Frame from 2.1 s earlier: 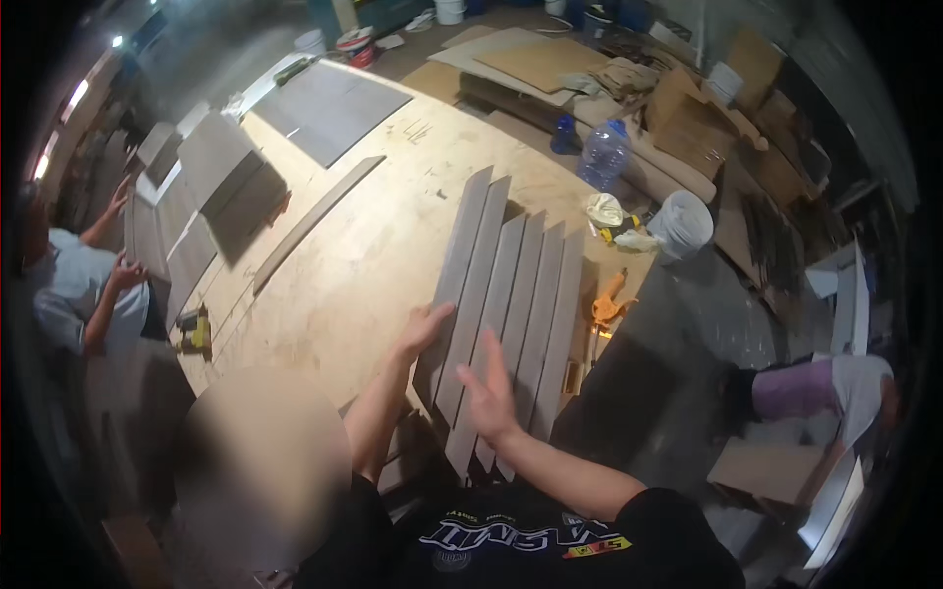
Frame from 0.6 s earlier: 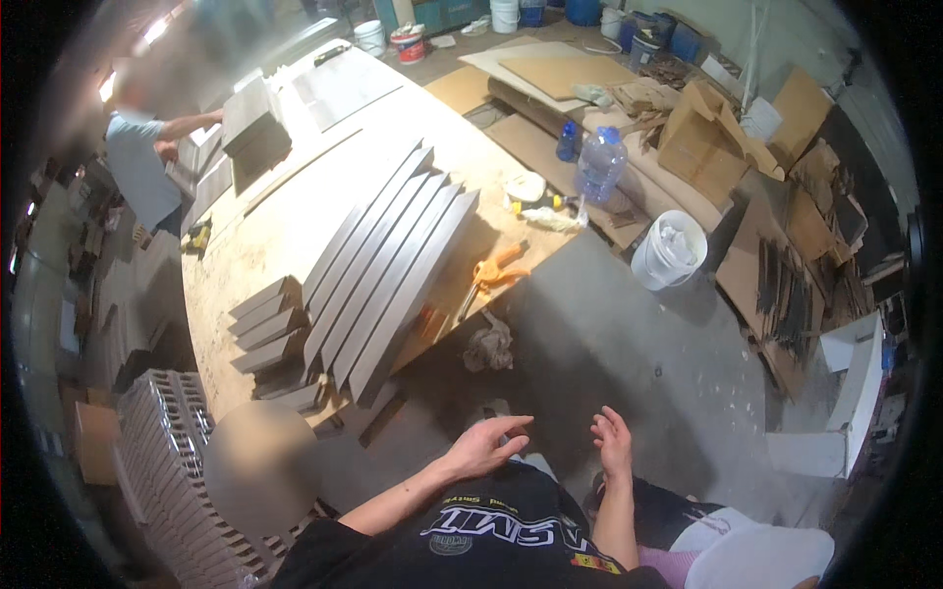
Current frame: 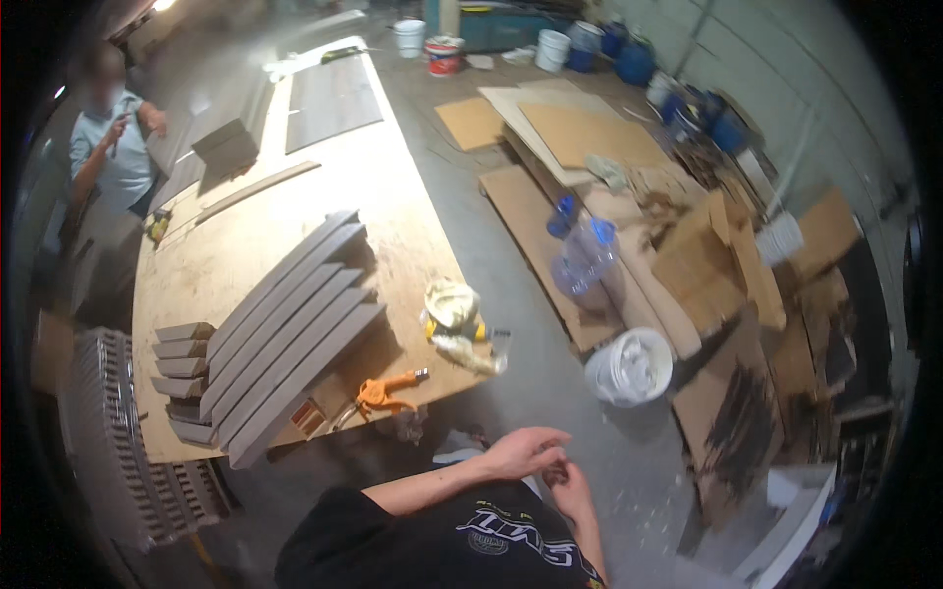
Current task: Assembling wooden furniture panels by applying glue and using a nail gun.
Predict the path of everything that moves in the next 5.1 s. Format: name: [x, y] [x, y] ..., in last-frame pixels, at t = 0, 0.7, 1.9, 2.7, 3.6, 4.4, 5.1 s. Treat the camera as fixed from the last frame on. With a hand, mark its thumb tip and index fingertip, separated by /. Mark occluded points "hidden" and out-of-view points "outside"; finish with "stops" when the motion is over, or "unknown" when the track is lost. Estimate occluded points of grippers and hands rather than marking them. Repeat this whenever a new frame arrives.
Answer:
block of copper-coloured nail strips: [308, 417] [308, 417] [308, 417] [308, 417] [308, 417] [287, 447] [291, 182]
stack of long grey mitred strips: [287, 336] [287, 336] [292, 348] [301, 363] stops
left hand: [561, 454]/[565, 438] [573, 256]/[563, 249] [398, 287]/[397, 307] [366, 372]/[376, 391] [335, 449]/[339, 460] [316, 478]/[313, 482] [289, 214]/[288, 222]
right hand: [546, 478]/[551, 457] [584, 246]/[574, 232] [323, 254]/[315, 265] [342, 289]/[326, 297] [353, 223]/[342, 227] [359, 226]/[352, 229] [380, 162]/[376, 169]

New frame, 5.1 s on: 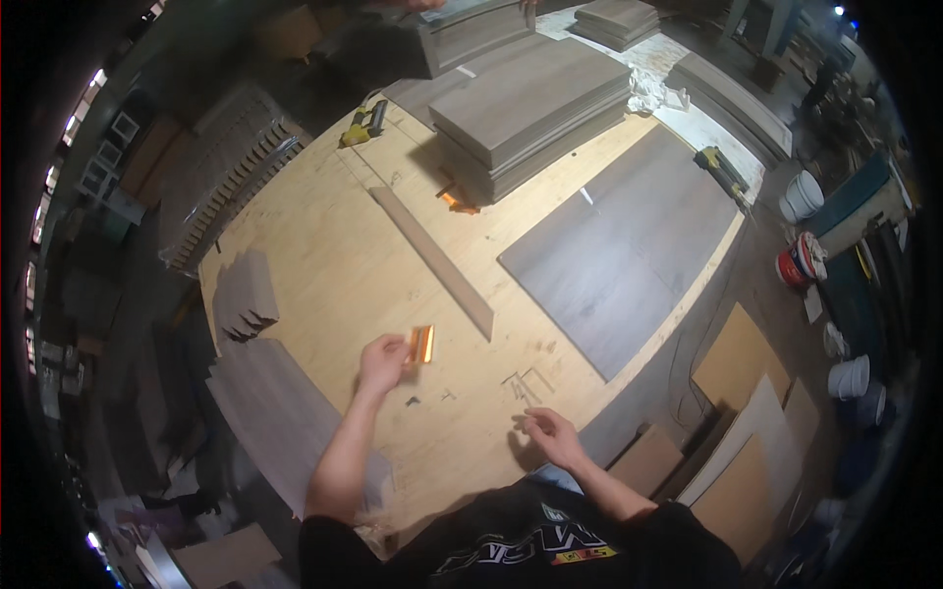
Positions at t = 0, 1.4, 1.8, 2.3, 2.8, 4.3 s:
block of copper-coloured nail strips: [421, 345] [481, 215] stops
left hand: [406, 346]/[405, 341] [362, 513]/[356, 508] [285, 493]/[290, 490] [292, 488]/[289, 479] [275, 468]/[282, 462] [292, 492]/[287, 484]
right hand: [528, 425]/[525, 414] [443, 420]/[439, 407] [366, 454]/[373, 432] [371, 474]/[374, 446] [360, 441]/[371, 417] [398, 435]/[401, 415]

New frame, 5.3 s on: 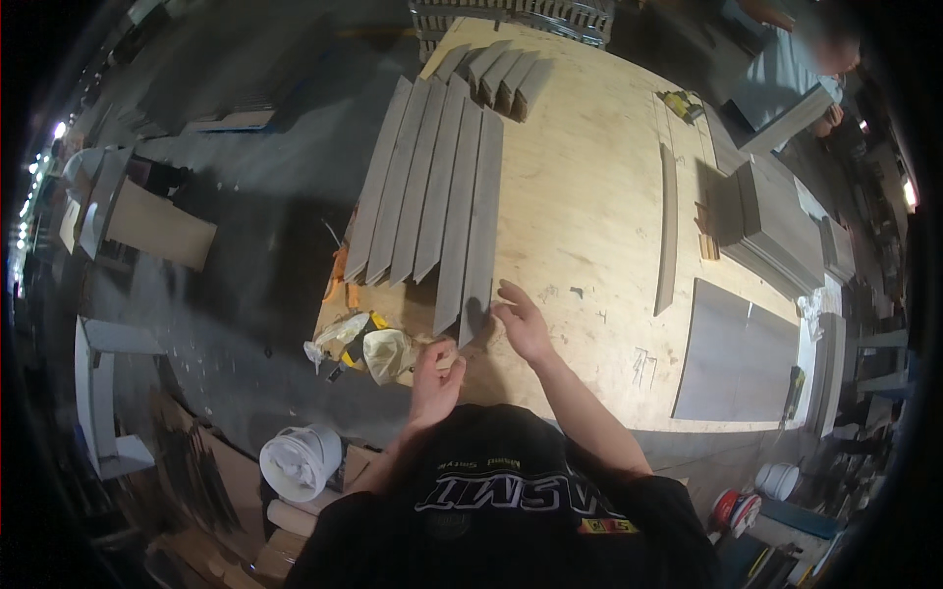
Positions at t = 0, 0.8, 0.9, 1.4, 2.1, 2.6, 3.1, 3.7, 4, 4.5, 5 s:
bunch of long mitred strips: [482, 228] [543, 272] [551, 280] [584, 280] [585, 257] [618, 226] [640, 217] [641, 225] stops
single long mitred strip: hidden hidden hidden hidden hidden hidden hidden [453, 174] [486, 184] [594, 218] [605, 213]
left hand: [458, 363]/[451, 346] [527, 323]/[536, 323] [556, 323]/[561, 328] [579, 322]/[558, 311] [557, 306]/[547, 273] [603, 275]/[601, 246] [597, 280]/[597, 256] [452, 292]/[437, 260] [461, 287]/[447, 265] [573, 273]/[570, 248] [593, 322]/[594, 307]
right hand: [498, 306]/[504, 282] [558, 347]/[531, 349] [568, 363]/[538, 365] [590, 357]/[584, 351] [575, 325]/[590, 299] [622, 277]/[635, 260] [632, 294]/[648, 273] [589, 356]/[609, 333] [588, 368]/[605, 346] [589, 374]/[600, 352] [606, 362]/[614, 343]

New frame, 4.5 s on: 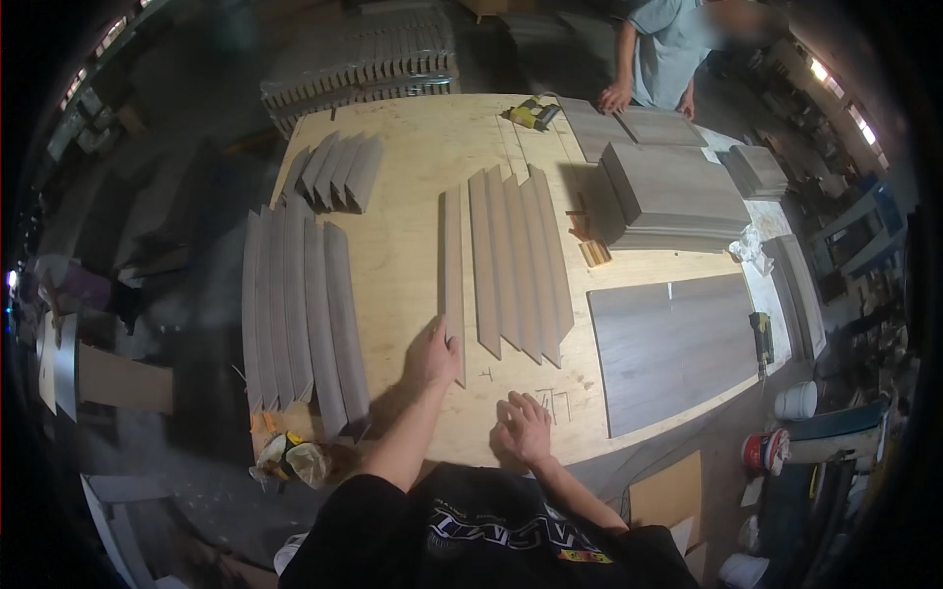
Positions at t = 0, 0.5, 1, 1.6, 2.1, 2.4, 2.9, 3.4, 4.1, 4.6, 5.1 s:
white glue bag: [308, 464] [308, 464] [315, 462] [354, 430] [514, 378] [549, 372] [620, 246] [569, 185] [555, 179] [557, 185] [563, 199]
left hand: [453, 340]/[443, 316] [476, 385]/[474, 369] [335, 481]/[315, 477] [373, 455]/[362, 437] [490, 419]/[491, 407] [515, 413]/[518, 401] [416, 288]/[398, 270] stops
right hand: [501, 427]/[504, 404] [513, 412]/[516, 391] [413, 441]/[401, 424] [358, 450]/[353, 411] [500, 390]/[489, 367] [541, 375]/[523, 363] [620, 247]/[603, 241] [563, 182]/[568, 185] [546, 180]/[557, 174] [550, 187]/[561, 183] [557, 203]/[566, 197]

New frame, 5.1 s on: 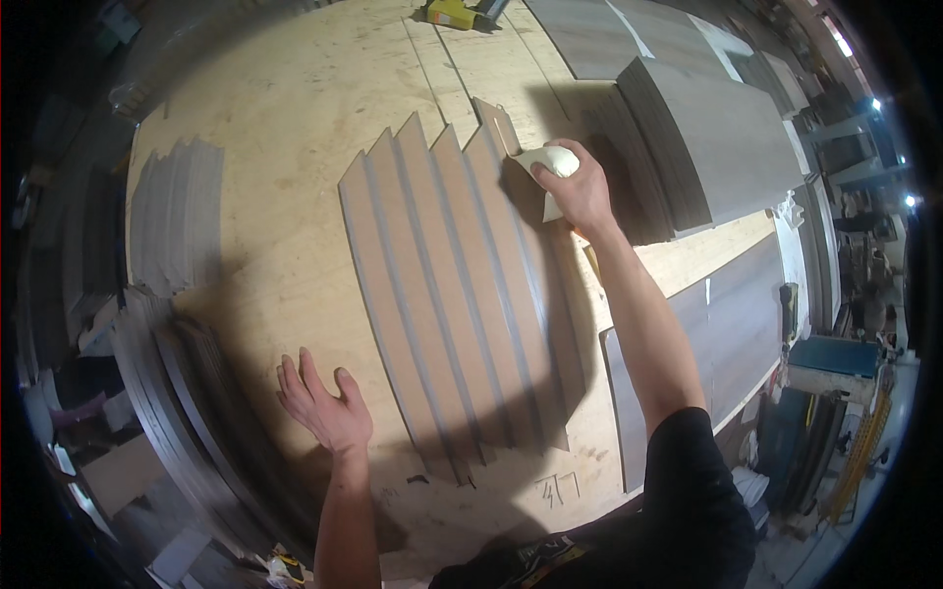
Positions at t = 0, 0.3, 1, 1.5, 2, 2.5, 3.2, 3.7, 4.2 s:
white glue bag: [550, 165] [565, 204] [598, 363] [606, 404] [540, 175] [515, 148] [559, 259] [581, 384] [579, 438]
right hand: [537, 169]/[551, 151] [553, 209]/[566, 188] [587, 369]/[599, 344] [602, 407]/[612, 378] [521, 177]/[531, 158] [500, 153]/[515, 134] [541, 269]/[557, 242] [567, 395]/[579, 368] [569, 447]/[577, 416]

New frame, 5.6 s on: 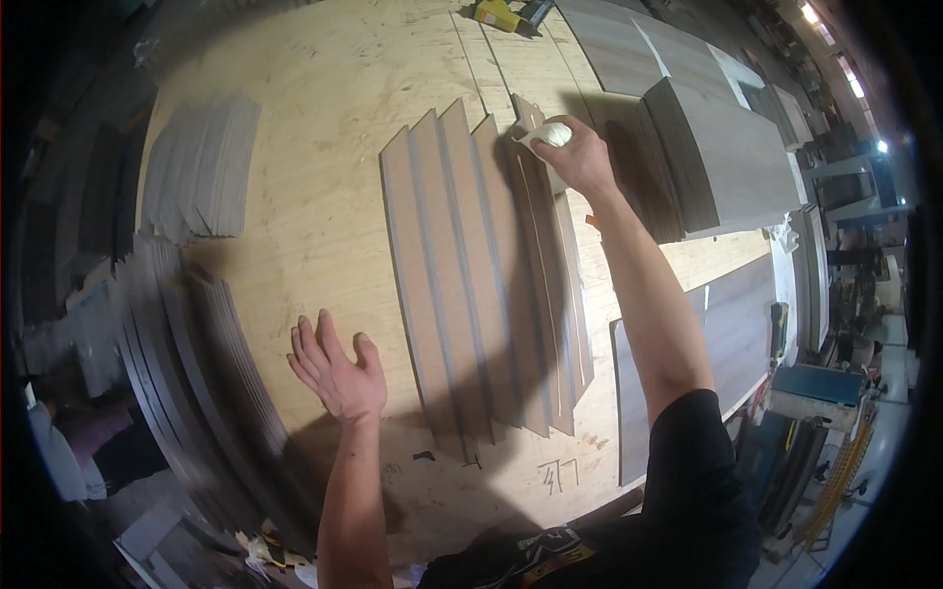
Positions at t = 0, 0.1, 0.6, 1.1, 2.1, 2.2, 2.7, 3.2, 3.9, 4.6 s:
white glue bag: [550, 137] [546, 139] [517, 129] [526, 144] [564, 394] [566, 409] [588, 336] [496, 122] [506, 171] [540, 386]
right hand: [534, 145]/[550, 127] [533, 149]/[548, 129] [501, 136]/[516, 115] [510, 154]/[527, 132] [554, 407]/[559, 376] [554, 420]/[559, 389] [568, 349]/[577, 314] [474, 128]/[490, 112] [492, 177]/[510, 157] [527, 392]/[536, 363]

